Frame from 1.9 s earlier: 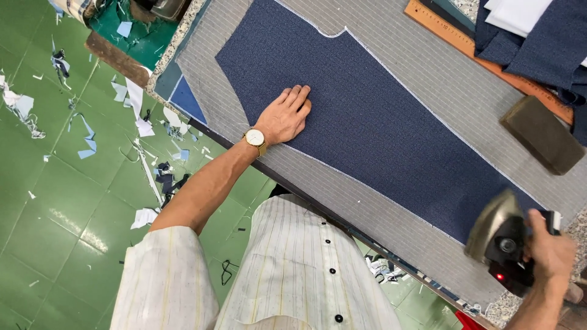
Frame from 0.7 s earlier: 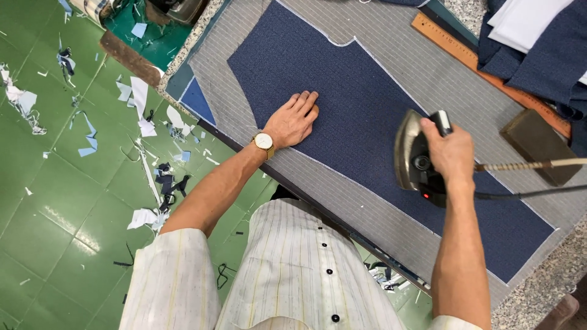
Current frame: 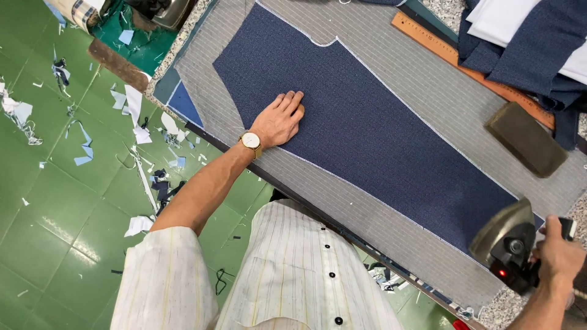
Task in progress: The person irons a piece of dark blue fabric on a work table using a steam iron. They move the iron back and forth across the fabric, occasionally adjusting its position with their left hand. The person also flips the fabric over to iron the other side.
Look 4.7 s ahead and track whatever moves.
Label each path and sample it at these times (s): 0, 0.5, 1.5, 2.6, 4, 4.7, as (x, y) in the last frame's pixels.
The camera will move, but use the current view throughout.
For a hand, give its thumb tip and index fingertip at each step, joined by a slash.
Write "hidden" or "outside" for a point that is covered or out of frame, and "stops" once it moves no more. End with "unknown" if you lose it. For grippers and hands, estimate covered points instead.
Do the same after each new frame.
steam iron with black handle and red light: (511, 246) (477, 246) (381, 144) (487, 253) (416, 140) (492, 231)
right hand: (549, 217)/(537, 233) (504, 215)/(501, 239) (370, 112)/(388, 125) (517, 221)/(507, 254) (418, 100)/(424, 116) (521, 198)/(513, 218)

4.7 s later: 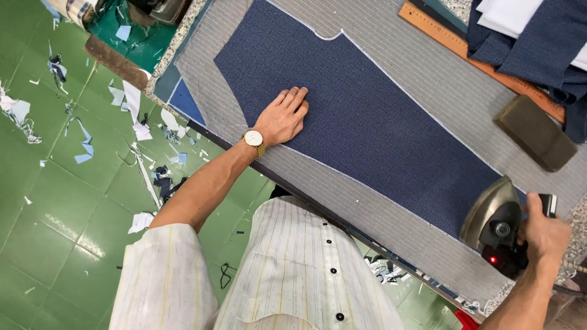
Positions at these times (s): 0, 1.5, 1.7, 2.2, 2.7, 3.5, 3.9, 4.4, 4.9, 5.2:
steam iron with black handle and red light: (499, 227) (404, 135) (432, 149) (494, 225) (486, 252) (389, 146) (393, 128) (490, 191) (519, 253) (484, 248)
right hand: (530, 194)/(521, 214) (397, 101)/(412, 118) (436, 106)/(442, 126) (526, 188)/(520, 217) (518, 222)/(506, 245) (379, 112)/(399, 125) (391, 90)/(403, 109) (519, 150)/(523, 175) (559, 222)/(546, 240) (508, 220)/(503, 241)

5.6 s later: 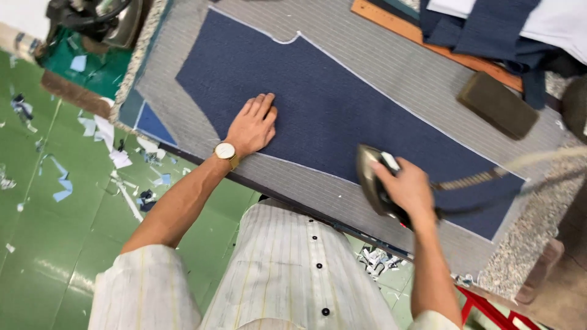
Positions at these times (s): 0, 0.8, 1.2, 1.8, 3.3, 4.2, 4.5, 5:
steam iron with black handle and red light: (383, 183) (444, 136) (527, 204) (486, 202) (307, 153) (558, 295) outside outside
left hand: (275, 122)/(275, 108) (273, 118)/(277, 106) (274, 118)/(276, 105) (275, 121)/(275, 108) (200, 124)/(193, 110) (347, 149)/(346, 135) (353, 152)/(348, 135) (355, 151)/(351, 135)
right hand: (371, 165)/(387, 167) (406, 98)/(409, 114) (542, 170)/(542, 192) (488, 167)/(487, 183) (256, 148)/(273, 148) (496, 241)/(490, 259) (556, 278)/(542, 292) outside

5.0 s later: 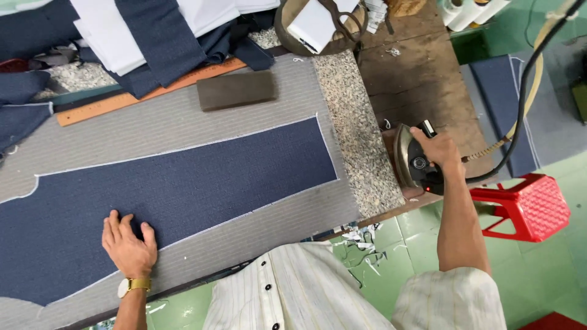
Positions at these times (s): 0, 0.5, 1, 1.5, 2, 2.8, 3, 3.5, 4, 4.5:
steam iron with black handle and red light: (419, 160) (407, 156) (384, 169) stops
dark blue trouser fabric panel: (154, 194) (154, 194) (154, 194) (162, 213) (133, 183) (163, 214) (167, 218) (164, 212) (162, 221) (170, 221)
left hand: (144, 224)/(130, 216) (142, 224)/(130, 216) (134, 228)/(126, 220) (37, 208)/(28, 191) outside (36, 301)/(39, 287) (46, 309)/(49, 293) (43, 296)/(43, 293) (24, 232)/(14, 215) (29, 212)/(28, 208)
right hand: (411, 128)/(431, 159) (403, 125)/(414, 125) (282, 139)/(278, 129) (312, 147)/(313, 139) (305, 126)/(291, 110) (313, 194)/(303, 185) (315, 200)/(306, 193) (317, 199)/(313, 195) (288, 163)/(283, 152) (299, 152)/(302, 148)

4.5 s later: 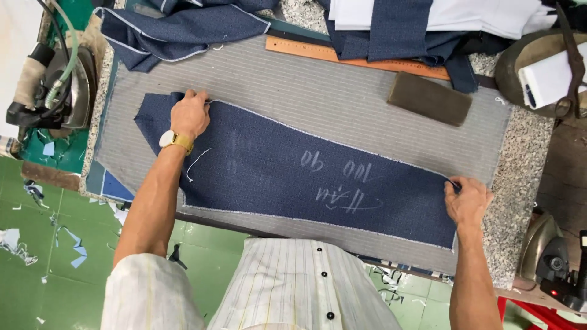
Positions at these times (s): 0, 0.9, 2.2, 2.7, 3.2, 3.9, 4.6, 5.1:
steam iron with black handle and red light: (553, 260) (553, 260) (553, 260) (553, 260) (553, 260) (579, 261) (563, 261) (514, 275)
dark blue trouser fabric panel: (293, 174) (288, 161) (283, 159) stops
left hand: (207, 106)/(206, 101) (163, 160)/(147, 155) (212, 127)/(193, 108) (172, 184)/(147, 174) (259, 161)/(239, 143) (308, 175)/(296, 154) (278, 199)/(262, 184) (208, 173)/(190, 163)
right hand: (447, 183)/(449, 180) (439, 209)/(456, 201) (429, 205)/(448, 194) (430, 207)/(448, 196) (388, 200)/(400, 187) (578, 263)/outside (578, 242)/(582, 259) (520, 251)/(534, 254)

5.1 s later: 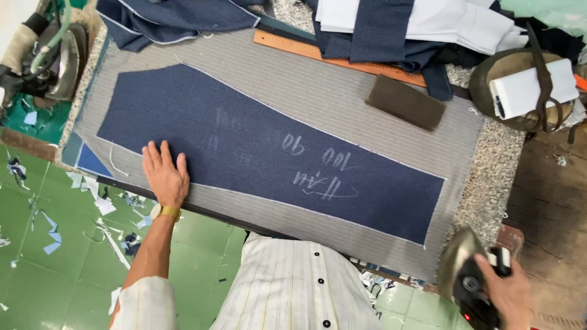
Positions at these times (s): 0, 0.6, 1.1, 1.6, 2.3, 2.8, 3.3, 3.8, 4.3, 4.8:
steam iron with black handle and red light: (471, 280) (254, 146) (222, 99) (350, 168) (409, 205) (261, 167) (301, 184) (425, 229) (402, 224) (290, 184)
left hand: (181, 154)/(164, 142) (174, 131)/(159, 115) stops
right hand: (478, 256)/(494, 262) (207, 129)/(234, 119) (174, 64)/(196, 68) (347, 138)/(360, 150) (411, 170)/(419, 184) (222, 153)/(243, 157) (279, 161)/(291, 170) (443, 195)/(451, 212) (398, 192)/(411, 208) (253, 168)/(273, 166)

